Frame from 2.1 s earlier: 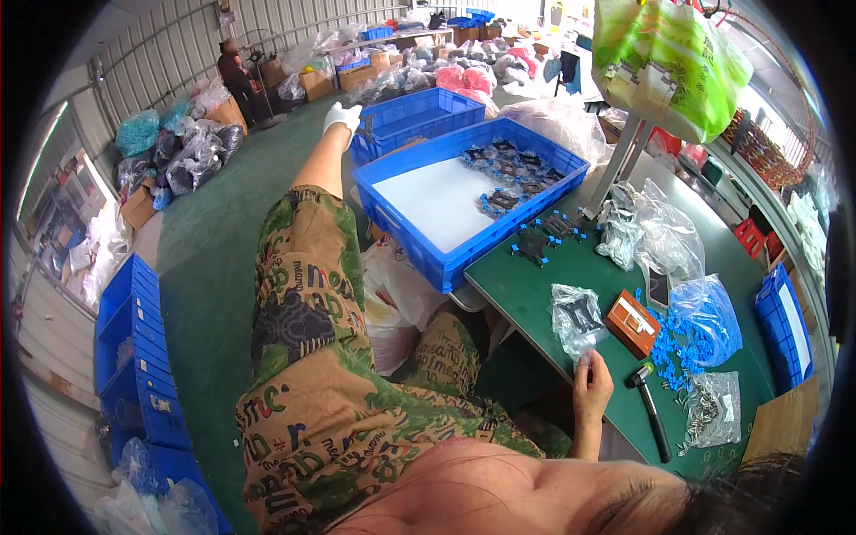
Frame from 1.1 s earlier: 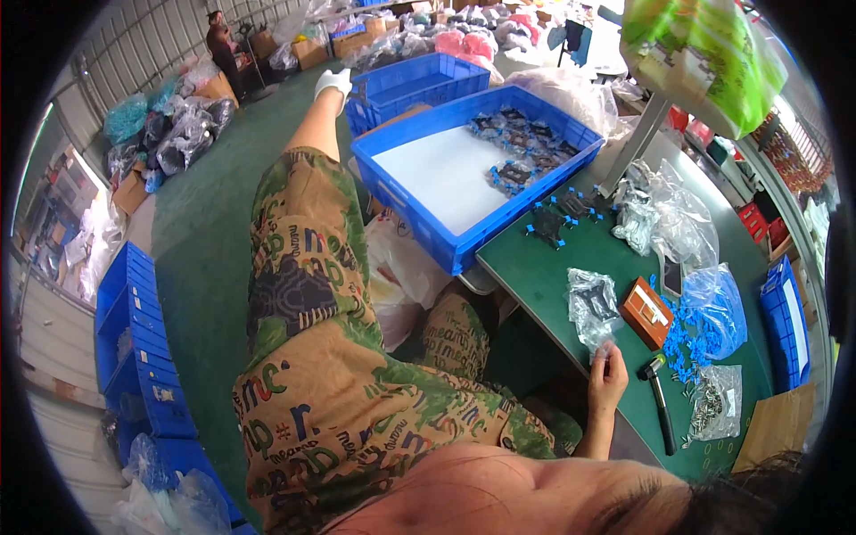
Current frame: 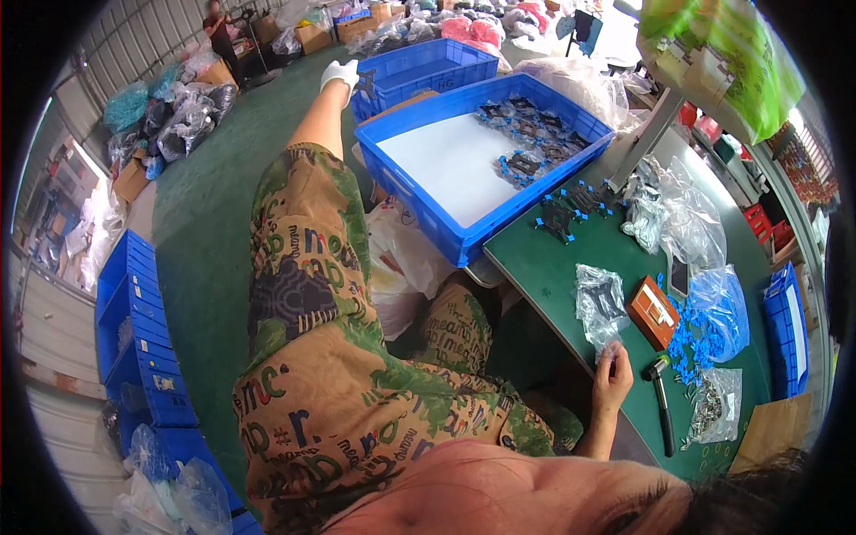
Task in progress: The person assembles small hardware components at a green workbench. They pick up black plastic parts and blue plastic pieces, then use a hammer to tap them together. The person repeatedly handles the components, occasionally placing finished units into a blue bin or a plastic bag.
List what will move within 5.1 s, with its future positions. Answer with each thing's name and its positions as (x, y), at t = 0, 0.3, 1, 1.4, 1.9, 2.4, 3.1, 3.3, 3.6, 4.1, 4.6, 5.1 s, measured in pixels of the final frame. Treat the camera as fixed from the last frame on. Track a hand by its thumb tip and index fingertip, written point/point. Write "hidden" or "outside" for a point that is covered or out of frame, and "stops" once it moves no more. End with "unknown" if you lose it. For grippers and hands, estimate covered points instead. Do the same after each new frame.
black X-shaped bracket: (365, 84) (412, 90) (574, 251) (566, 279) (559, 281) (562, 299) (556, 296) (580, 338) (587, 354) (598, 379) (601, 377) (593, 374)
small empty clear plastic bag: (607, 342) (605, 339) (602, 336) (597, 330) (703, 282) (674, 232) hidden hidden hidden hidden hidden hidden
silver screw: hidden hidden hidden hidden hidden hidden hidden hidden hidden hidden (675, 375) (620, 368)
left hand: (355, 61)/(348, 67) (406, 63)/(404, 59) (578, 234)/(586, 213) (567, 256)/(574, 238) (555, 251)/(562, 241) (554, 278)/(559, 272) (557, 269)/(563, 260) (588, 315)/(595, 303) (596, 366)/(601, 356) (602, 369)/(615, 365) (605, 366)/(616, 364) (602, 367)/(606, 368)
right hand: (609, 349)/(610, 345) (607, 348)/(608, 343) (603, 347)/(605, 340) (598, 347)/(606, 334) (697, 304)/(700, 287) (674, 224)/(680, 223) (705, 381)/(707, 376) (685, 393)/(685, 392) (671, 385)/(673, 384) (681, 389)/(681, 386) (675, 382)/(674, 383) (626, 371)/(622, 374)

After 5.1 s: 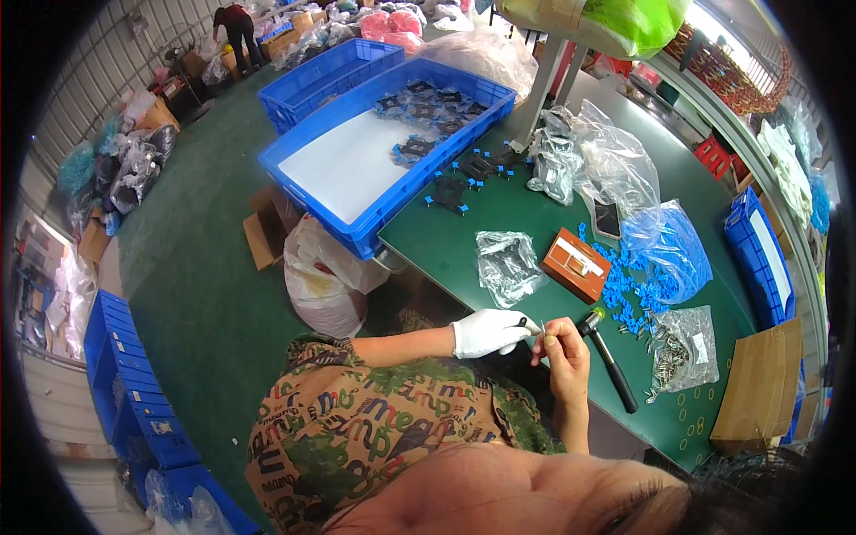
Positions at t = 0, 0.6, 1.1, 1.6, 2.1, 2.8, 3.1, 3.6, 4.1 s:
black X-shaped bracket: (518, 342) (509, 347) (509, 347) (499, 365) (493, 369) stops
silver screw: (540, 333) (524, 341) (520, 336) (508, 346) (504, 349) (498, 347) (496, 350) (497, 352) (504, 349)
left hand: (525, 334)/(533, 334) (513, 343)/(511, 344) (510, 342)/(504, 339) (507, 354)/(502, 367) (502, 356)/(495, 370) (495, 355)/(488, 366) (494, 358)/(487, 369) (493, 359)/(486, 372) (502, 358)/(493, 371)
right hand: (547, 335)/(544, 339) (531, 349)/(526, 348) (526, 342)/(526, 338) (517, 350)/(517, 336) (512, 353)/(514, 344) (500, 351)/(507, 346) (499, 353)/(505, 348) (499, 354)/(505, 350) (630, 330)/(630, 326)

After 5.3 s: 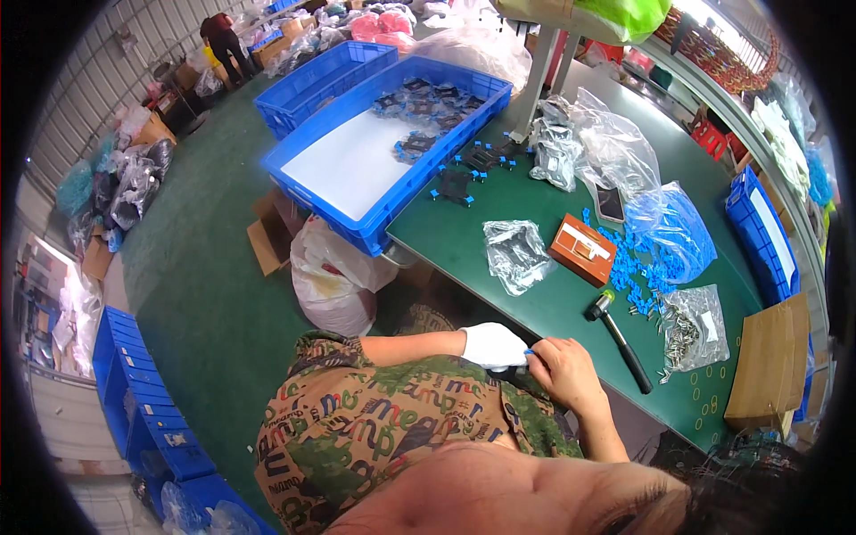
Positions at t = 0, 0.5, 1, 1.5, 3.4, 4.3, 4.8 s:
black X-shaped bracket: (514, 372) (521, 372) (512, 380) (505, 382) (525, 342) (520, 347) (523, 349)
left hand: (524, 362)/(508, 367) (509, 369)/(514, 372) (516, 372)/(502, 373) (513, 372)/(501, 375) (517, 348)/(535, 331) (520, 334)/(528, 334) (523, 338)/(533, 340)
right hand: (533, 357)/(539, 355) (544, 356)/(548, 363) (539, 364)/(536, 366) (529, 367)/(528, 371) (634, 313)/(634, 306) (623, 316)/(623, 314) (623, 311)/(623, 308)

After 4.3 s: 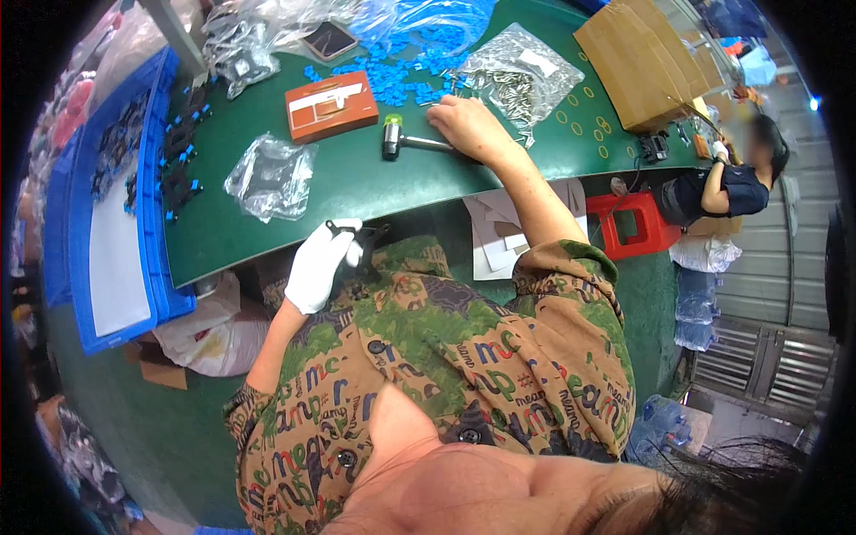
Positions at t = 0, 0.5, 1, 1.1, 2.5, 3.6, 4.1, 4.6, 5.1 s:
black X-shaped bracket: (358, 245) (362, 245) (361, 246) (362, 246) (352, 255) (362, 285) (347, 280) (352, 281) (356, 280)
silver screw: hidden hidden hidden hidden (338, 224) (348, 259) (337, 247) (343, 251) (346, 251)
left hand: (346, 236)/(356, 225) (351, 237)/(363, 227) (351, 239)/(363, 230) (352, 239)/(363, 231) (346, 247)/(348, 244) (350, 265)/(362, 270) (342, 256)/(355, 263) (347, 261)/(357, 269) (350, 262)/(360, 270)
right hand: (434, 122)/(434, 119) (430, 118)/(427, 115) (432, 115)/(424, 111) (432, 117)/(423, 113) (348, 234)/(335, 219) (355, 254)/(344, 247) (411, 151)/(408, 141) (404, 106)/(403, 104) (403, 111)/(421, 107)

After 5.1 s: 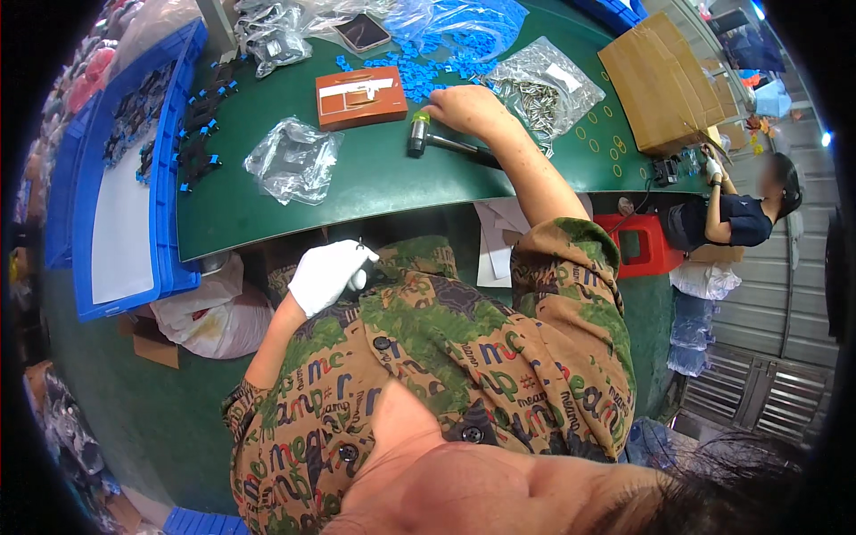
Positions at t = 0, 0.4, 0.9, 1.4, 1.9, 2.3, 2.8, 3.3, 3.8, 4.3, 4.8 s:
black X-shaped bracket: (366, 273) (373, 278) (376, 280) (378, 286) (360, 281) (329, 243) (254, 210) (337, 239) (354, 240) (361, 247) (358, 276)
blue plastic knob: hidden hidden hidden hidden hidden (341, 275) (278, 230) (364, 263) hidden hidden hidden
blue plastic knob: hidden (382, 199) (370, 249) (374, 259) hidden hidden hidden (308, 273) (361, 268) (355, 284) (350, 300)
silver screw: hidden hidden hidden hidden hidden hidden hidden hidden (355, 223) (355, 235) (356, 244)
left hand: (363, 254)/(372, 263) (370, 258)/(378, 269) (373, 260)/(372, 278) (380, 270)/(374, 283) (368, 258)/(380, 274) (314, 240)/(334, 216) (234, 223)/(235, 189) (299, 237)/(324, 191) (351, 229)/(353, 222) (351, 231)/(346, 222) (357, 253)/(368, 256)
right hand: (427, 111)/(444, 109) (391, 201)/(395, 198) (378, 253)/(389, 248) (381, 263)/(396, 257) (372, 266)/(401, 268) (446, 111)/(445, 106) (466, 110)/(468, 109) (460, 103)/(457, 100) (365, 222)/(363, 225) (356, 220)/(350, 212) (368, 238)/(352, 232)

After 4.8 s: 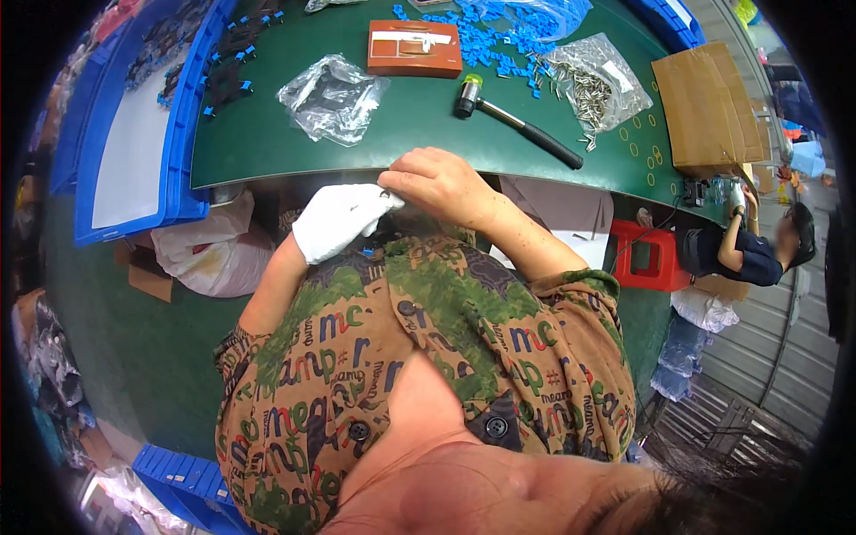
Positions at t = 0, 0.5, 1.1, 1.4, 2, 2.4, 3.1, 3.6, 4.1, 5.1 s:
black X-shaped bracket: (381, 227) (379, 229) (367, 230) (374, 234) (374, 236) (388, 244) (389, 251) (372, 244) (343, 211) (388, 191)
blue plastic knob: hidden hidden hidden hidden hidden hidden hidden hidden (352, 245) (425, 169)
blue plastic knob: (368, 251) (361, 253) (352, 255) hidden hidden hidden hidden hidden (307, 210) (407, 224)
silver screw: (385, 194) (381, 194) (373, 195) (383, 201) (387, 200) (395, 214) hidden hidden hidden hidden
blue plastic knob: hidden hidden hidden hidden (529, 83) (403, 206) (392, 212) (385, 216) (325, 172) (351, 216)
left hand: (385, 203)/(395, 209) (379, 204)/(384, 214) (365, 218)/(375, 213) (372, 218)/(379, 220) (379, 221)/(382, 222) (393, 230)/(390, 226) (399, 235)/(383, 234) (379, 225)/(386, 232) (306, 155)/(347, 183) (377, 171)/(391, 156)
right hand: (400, 190)/(385, 180) (393, 194)/(388, 183) (430, 156)/(428, 142) (531, 79)/(534, 79) (530, 89)/(540, 95) (416, 208)/(416, 204) (406, 226)/(417, 224) (393, 210)/(419, 226) (524, 109)/(523, 128) (495, 80)/(495, 77)

